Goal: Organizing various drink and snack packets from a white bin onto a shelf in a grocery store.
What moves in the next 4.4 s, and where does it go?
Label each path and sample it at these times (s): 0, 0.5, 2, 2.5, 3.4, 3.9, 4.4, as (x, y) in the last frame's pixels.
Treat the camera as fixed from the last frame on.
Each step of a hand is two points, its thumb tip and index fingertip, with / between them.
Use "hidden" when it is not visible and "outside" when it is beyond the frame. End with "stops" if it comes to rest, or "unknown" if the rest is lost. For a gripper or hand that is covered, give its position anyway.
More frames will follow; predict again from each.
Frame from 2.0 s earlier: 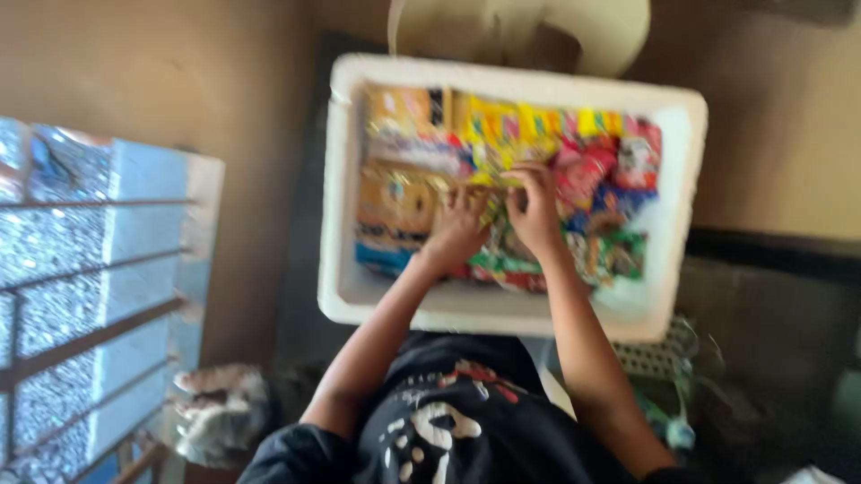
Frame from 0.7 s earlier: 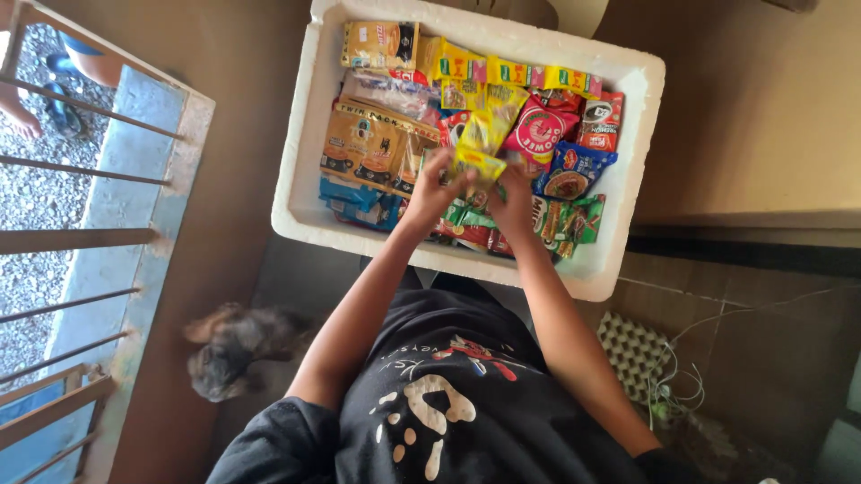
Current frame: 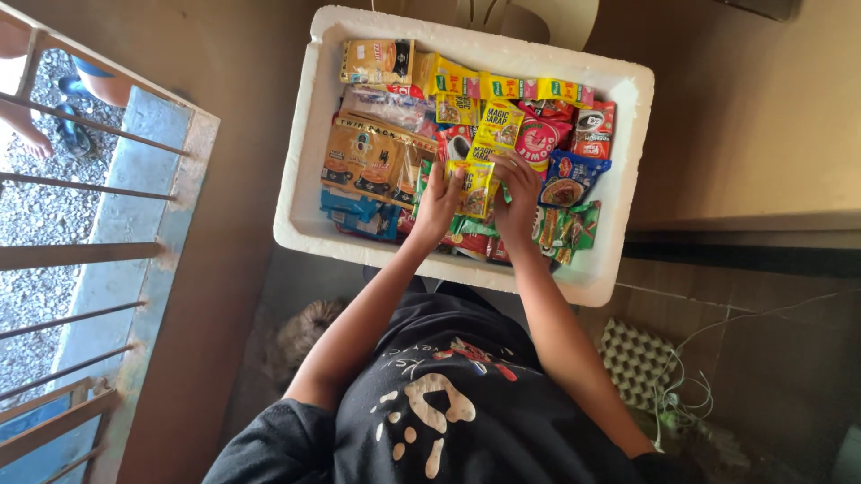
yellow Magic Sarap sachet strip: (484, 159) (481, 171) (485, 177) (486, 167) (475, 174) (464, 177) (483, 178)
left hand: (461, 170)/(458, 174) (466, 184)/(453, 179) (487, 171)/(475, 156) (490, 162)/(475, 144) (477, 166)/(469, 155) (456, 165)/(442, 148) (461, 149)/(494, 159)
right hand: (495, 183)/(492, 165) (496, 184)/(490, 165) (506, 176)/(508, 165) (520, 174)/(499, 153) (484, 189)/(479, 162) (463, 197)/(468, 164) (489, 168)/(492, 147)

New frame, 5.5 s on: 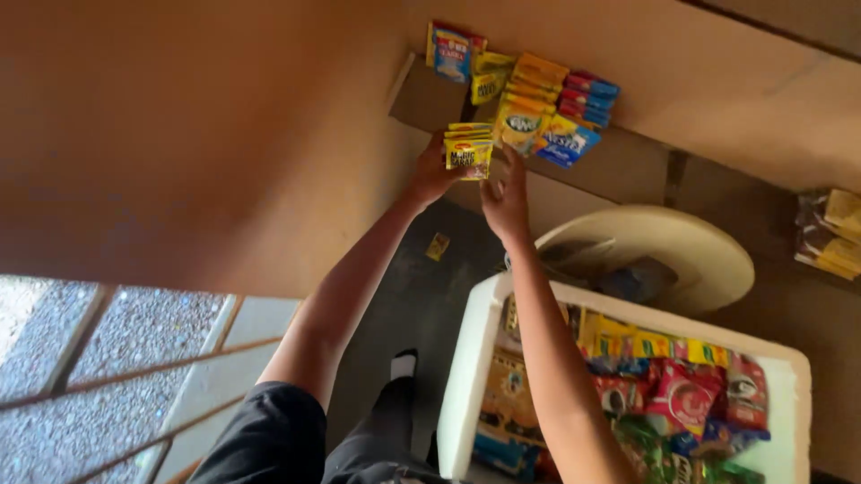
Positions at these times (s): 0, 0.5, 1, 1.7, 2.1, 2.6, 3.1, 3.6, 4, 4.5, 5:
yellow Magic Sarap sachet strip: (468, 151) (484, 107) (485, 111) (487, 112) (505, 93) stops
green Milo sachet strip: (666, 460) (666, 460) (666, 460) (666, 460) (666, 460) (666, 460) (666, 460) (666, 460) (666, 460) (635, 342) (599, 333)
left hand: (476, 170)/(459, 131) (482, 126)/(465, 77) (488, 133)/(465, 89) (480, 140)/(467, 102) (475, 137)/(458, 97) (512, 210)/(520, 184) (599, 416)/(617, 384) (575, 432)/(582, 404) (592, 456)/(610, 426) (623, 431)/(602, 378) (566, 376)/(558, 355)
right hand: (483, 181)/(506, 147) (471, 166)/(483, 134) (471, 168)/(486, 131) (469, 168)/(479, 136) (479, 172)/(476, 138) (526, 218)/(528, 173) (623, 394)/(620, 377) (622, 467)/(643, 419) outside/(655, 415) (799, 481)/(829, 426) (735, 426)/(803, 426)

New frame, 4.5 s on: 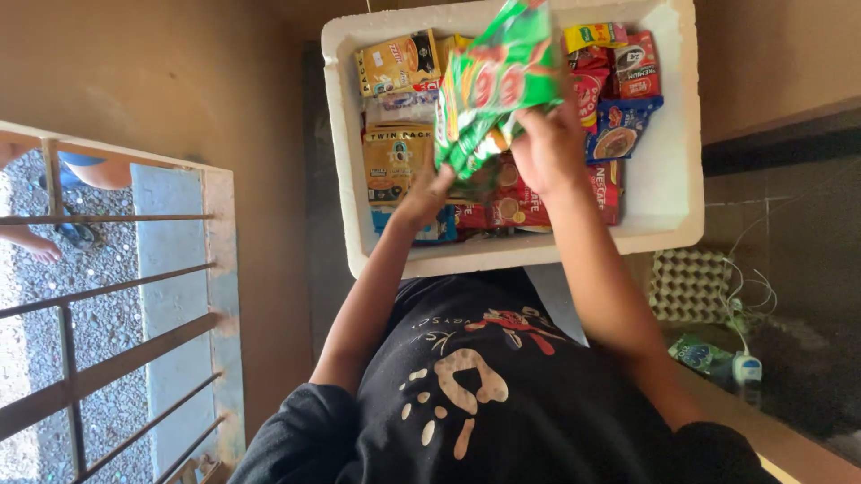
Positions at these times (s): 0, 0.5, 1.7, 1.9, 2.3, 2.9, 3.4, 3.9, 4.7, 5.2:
green Milo sachet strip: (498, 91) (475, 106) (450, 127) (437, 104) (437, 58) (432, 103) (438, 72) (428, 45) (440, 117) (425, 128)
left hand: (453, 163)/(437, 131) (397, 142)/(388, 127) (416, 132)/(402, 119) (426, 99)/(403, 80) (438, 76)/(366, 9) (434, 104)/(416, 76) (431, 53)/(378, 7) (411, 26)/(417, 35) (404, 107)/(425, 95) (379, 103)/(425, 96)
right hand: (512, 105)/(536, 40) (570, 115)/(614, 78) (450, 147)/(452, 130) (462, 120)/(456, 100) (455, 114)/(456, 102) (458, 91)/(438, 56) (448, 126)/(451, 91) (444, 146)/(444, 140) (470, 71)/(454, 42) (463, 100)/(443, 79)

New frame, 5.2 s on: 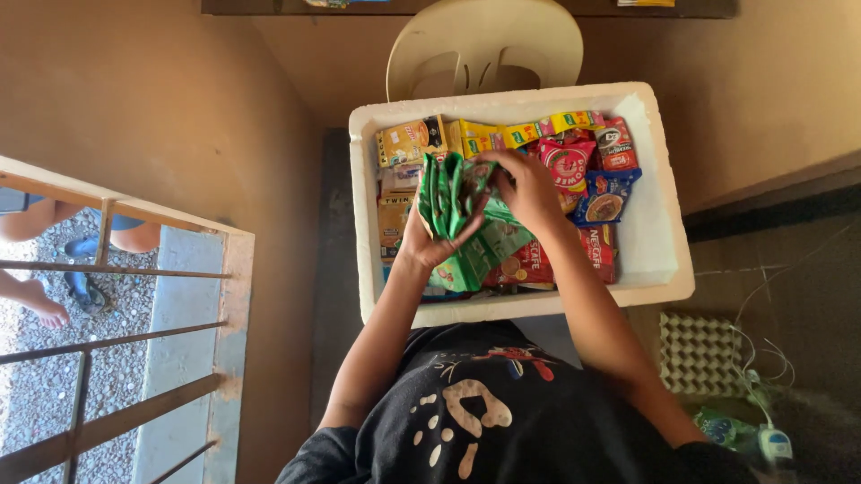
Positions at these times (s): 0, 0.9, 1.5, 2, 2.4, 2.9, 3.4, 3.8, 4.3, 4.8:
green Milo sachet strip: (455, 199) (445, 167) (446, 159) (452, 161) (403, 128) (446, 164) (449, 153) (454, 180) (440, 174) (433, 167)
left hand: (421, 177)/(462, 171) (413, 145)/(430, 136) (411, 131)/(431, 129) (432, 138)/(442, 131) (355, 108)/(375, 96) (423, 143)/(427, 135) (405, 128)/(422, 122) (430, 161)/(430, 145) (400, 152)/(414, 140) (378, 148)/(400, 146)
right hand: (496, 175)/(480, 158) (467, 205)/(471, 182) (507, 169)/(512, 156) (492, 147)/(488, 109) (461, 211)/(455, 214) (500, 152)/(485, 136) (475, 195)/(476, 187) (496, 169)/(495, 145) (487, 164)/(489, 136) (477, 176)/(475, 164)

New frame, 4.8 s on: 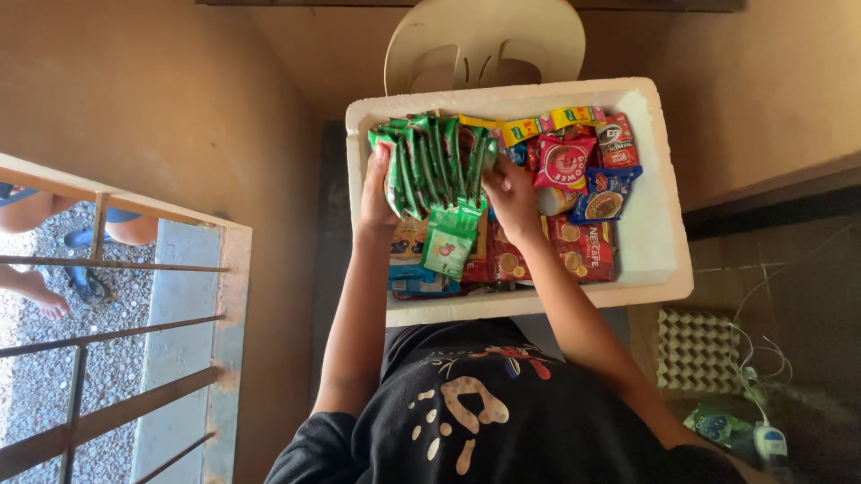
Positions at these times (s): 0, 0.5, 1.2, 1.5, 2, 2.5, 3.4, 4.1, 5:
green Milo sachet strip: (433, 165) (444, 155) (430, 138) (455, 170) (458, 179) (440, 173) (450, 210) (481, 221) (527, 208)
left hand: (377, 147)/(399, 144) (392, 135)/(415, 129) (359, 122)/(396, 104) (398, 148)/(430, 139) (422, 164)/(429, 154) (382, 159)/(413, 144) (413, 194)/(432, 188) (447, 198)/(459, 196) (477, 206)/(472, 197)
right hand: (477, 173)/(475, 162) (471, 168)/(475, 144) (469, 217)/(468, 218) (507, 177)/(494, 159) (509, 181)/(501, 170) (502, 169)/(480, 170) (494, 190)/(468, 189) (522, 204)/(497, 202) (557, 200)/(542, 192)

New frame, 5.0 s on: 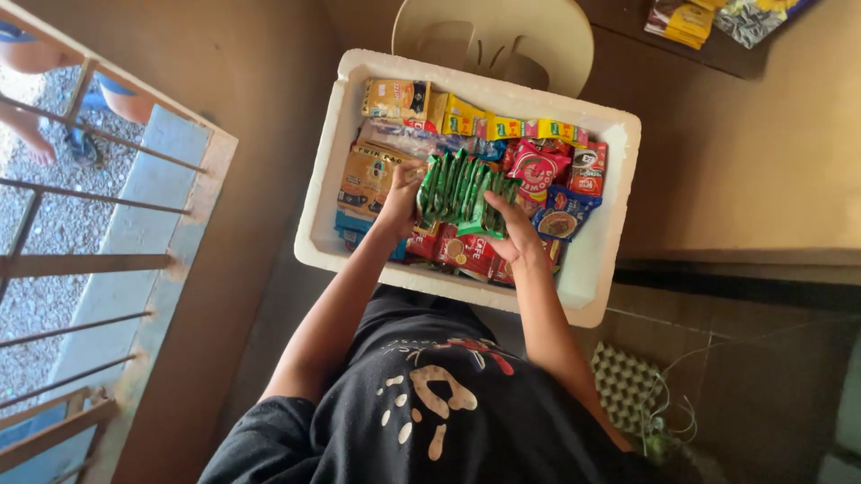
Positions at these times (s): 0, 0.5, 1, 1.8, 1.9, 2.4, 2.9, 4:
green Milo sachet strip: (465, 194) (395, 22) outside outside outside outside outside outside
left hand: (421, 173)/(421, 163) (386, 51)/outside outside outside outside outside outside outside
right hand: (490, 196)/(486, 184) (423, 40)/(428, 24) outside outside outside outside outside outside

